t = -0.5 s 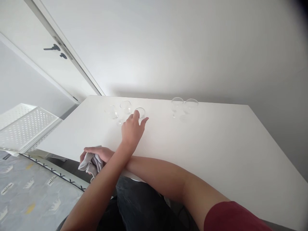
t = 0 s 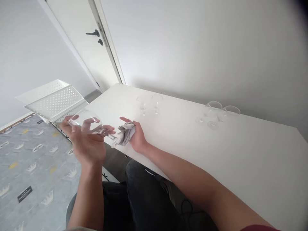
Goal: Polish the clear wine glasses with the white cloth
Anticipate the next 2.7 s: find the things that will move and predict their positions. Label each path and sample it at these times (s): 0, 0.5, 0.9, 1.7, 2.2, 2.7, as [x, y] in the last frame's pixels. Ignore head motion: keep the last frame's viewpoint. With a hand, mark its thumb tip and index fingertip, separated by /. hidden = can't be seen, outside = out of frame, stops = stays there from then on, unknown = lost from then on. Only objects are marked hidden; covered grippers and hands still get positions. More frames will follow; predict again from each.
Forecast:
clear wine glass: [86, 123] [107, 131] [97, 130] [92, 133] [82, 135] [106, 135]
white cloth: [123, 134] [122, 131] [112, 134] [108, 135] [110, 140] [126, 133]
left hand: [83, 121]/[81, 118] [119, 132]/[112, 124] [110, 131]/[103, 128] [102, 130]/[98, 128] [92, 129]/[87, 128] [116, 143]/[110, 132]
right hand: [133, 119]/[121, 119] [125, 123]/[125, 119] [116, 141]/[116, 124] [117, 146]/[113, 130] [120, 142]/[123, 140] [129, 127]/[130, 125]

